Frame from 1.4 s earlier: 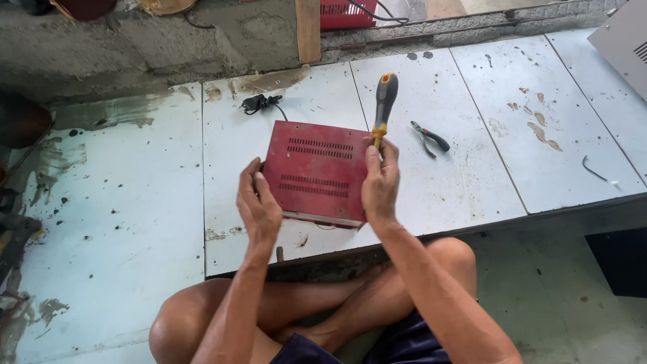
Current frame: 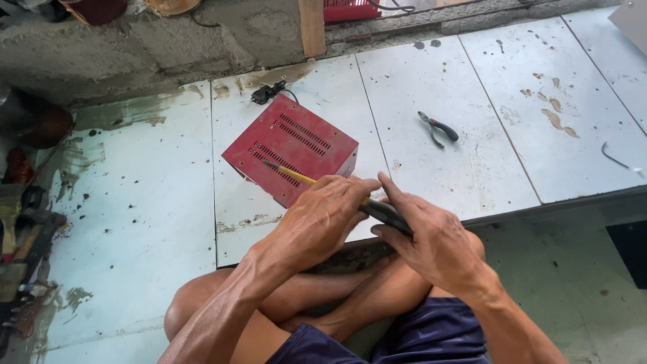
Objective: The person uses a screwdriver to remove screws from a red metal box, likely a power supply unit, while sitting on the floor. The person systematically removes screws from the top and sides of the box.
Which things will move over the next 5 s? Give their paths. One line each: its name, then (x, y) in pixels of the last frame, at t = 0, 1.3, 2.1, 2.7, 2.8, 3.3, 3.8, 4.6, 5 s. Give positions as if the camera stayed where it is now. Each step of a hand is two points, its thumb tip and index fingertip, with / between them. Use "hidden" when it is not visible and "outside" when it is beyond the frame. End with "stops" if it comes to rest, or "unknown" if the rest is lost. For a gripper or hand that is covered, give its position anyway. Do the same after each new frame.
red metal power supply box: (290, 150) (297, 158) stops
yellow and black screwdriver: (339, 193) (346, 271) stops
left hand: (364, 214)/(379, 188) (277, 112)/(260, 134) (277, 112)/(258, 135) stops
right hand: (380, 228)/(379, 174) (363, 293)/(359, 268) (362, 293)/(358, 268) (356, 294)/(342, 279) (356, 293)/(346, 272) (352, 293)/(345, 272) (354, 293)/(348, 272) (351, 291)/(344, 262) (353, 290)/(345, 259)

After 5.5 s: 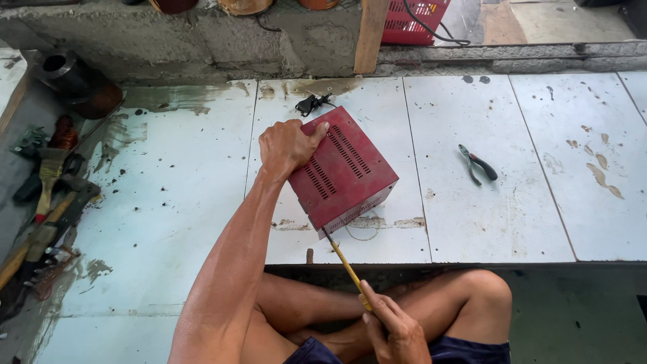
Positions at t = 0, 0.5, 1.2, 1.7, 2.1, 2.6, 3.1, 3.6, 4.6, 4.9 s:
left hand: (327, 123)/(301, 146) (327, 122)/(302, 145) (323, 121)/(301, 145) (323, 121)/(302, 146) (322, 121)/(302, 145) (322, 121)/(301, 145) (321, 121)/(302, 143) (319, 121)/(302, 131) (315, 231)/(323, 233) (319, 230)/(322, 235)
right hand: (368, 314)/(363, 282) (368, 318)/(364, 287) (394, 312)/(372, 286) (381, 311)/(363, 293) (378, 310)/(358, 293) (376, 313)/(363, 288) (374, 313)/(377, 281) (377, 311)/(374, 282) (386, 305)/(371, 282) (375, 311)/(378, 277)

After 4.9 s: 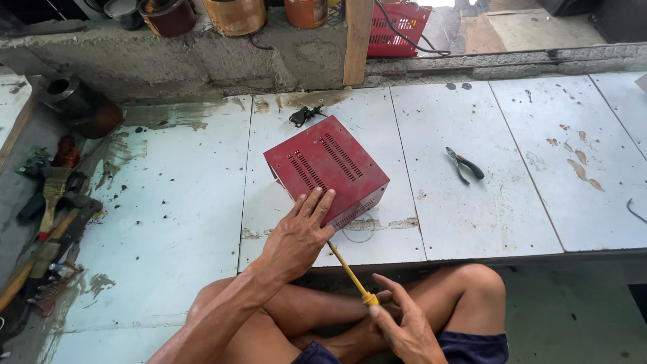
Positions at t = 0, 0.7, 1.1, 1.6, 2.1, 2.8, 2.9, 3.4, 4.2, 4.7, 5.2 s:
red metal power supply box: (328, 173) (329, 173) (329, 173) (329, 173) (329, 173) (315, 183) (308, 180) stops
yellow and black screwdriver: (367, 295) (366, 296) (382, 298) (402, 285) (416, 265) (416, 275) (410, 279) (400, 263) stops
left hand: (316, 231)/(320, 236) (320, 231)/(320, 237) (317, 231)/(320, 231) (115, 255)/(110, 258) (273, 147)/(256, 125) (352, 138)/(335, 122) (345, 137)/(330, 124) (341, 134)/(327, 125) stops
right hand: (374, 307)/(375, 275) (370, 307)/(372, 272) (387, 318)/(387, 282) (406, 302)/(405, 277) (416, 295)/(423, 264) (424, 305)/(426, 276) (421, 308)/(421, 278) (408, 288)/(408, 263) (409, 285)/(408, 261) (411, 282)/(408, 259) (407, 274)/(394, 268)

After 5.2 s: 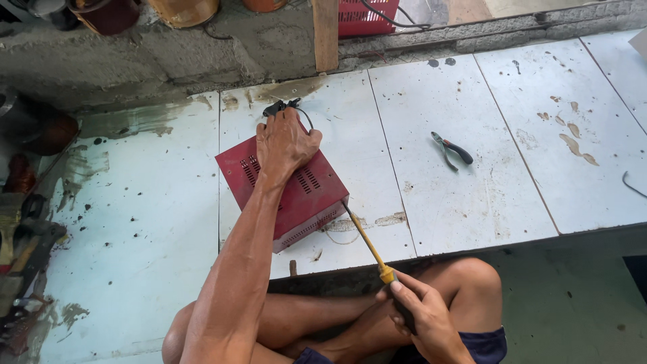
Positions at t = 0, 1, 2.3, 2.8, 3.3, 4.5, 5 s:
yellow and black screwdriver: (382, 267) (387, 267) (388, 264) (386, 266) (387, 259) (397, 275) (396, 275)
left hand: (312, 131)/(296, 123) (310, 132)/(295, 124) (309, 127)/(293, 115) (309, 129)/(294, 119) (308, 131)/(291, 119) (349, 215)/(350, 216) (351, 213)/(352, 212)
right hand: (392, 281)/(379, 273) (412, 280)/(389, 267) (402, 280)/(393, 257) (404, 276)/(392, 264) (399, 279)/(398, 254) (406, 288)/(405, 251) (406, 284)/(403, 249)

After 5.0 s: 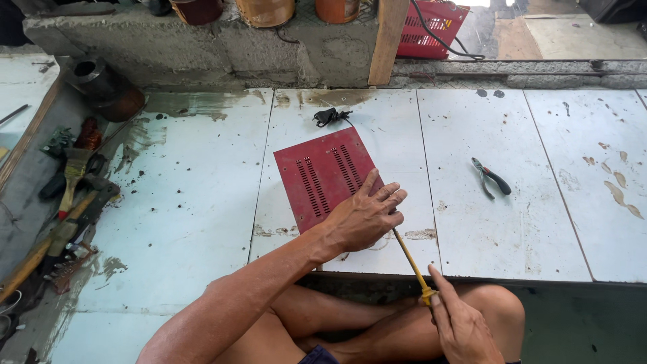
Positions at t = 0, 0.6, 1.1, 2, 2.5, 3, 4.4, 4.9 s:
yellow and black screwdriver: (425, 287) (442, 294) (414, 301) (400, 298) (397, 290) stops
left hand: (390, 219)/(390, 219) (390, 217)/(390, 217) (168, 202)/(170, 194) (369, 137)/(345, 132) (369, 139)/(342, 140) (367, 139)/(341, 142) (362, 139)/(345, 144) (361, 139)/(343, 144)
right hand: (434, 297)/(434, 264) (436, 312)/(441, 283) (415, 322)/(418, 295) (400, 313)/(398, 292) (402, 309)/(398, 288) (402, 309)/(399, 289) (412, 307)/(399, 296) (408, 308)/(394, 300)

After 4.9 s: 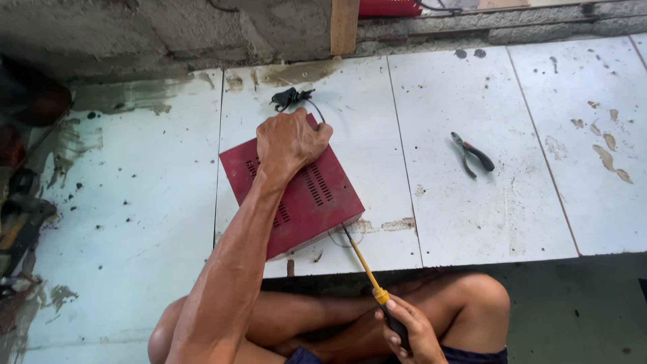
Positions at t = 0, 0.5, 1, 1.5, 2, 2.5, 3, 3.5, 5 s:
left hand: (321, 127)/(302, 133) (324, 126)/(304, 133) (324, 125)/(304, 138) (322, 126)/(304, 134) (322, 127)/(303, 139) (326, 124)/(304, 135) (323, 123)/(304, 136) (323, 125)/(306, 136) (371, 248)/(372, 246)
right hand: (388, 304)/(374, 295) (386, 311)/(380, 290) (394, 304)/(389, 283) (392, 297)/(375, 288) (391, 303)/(380, 285) (386, 307)/(390, 278) (386, 309)/(385, 281) (392, 303)/(374, 291) (384, 308)/(393, 279)

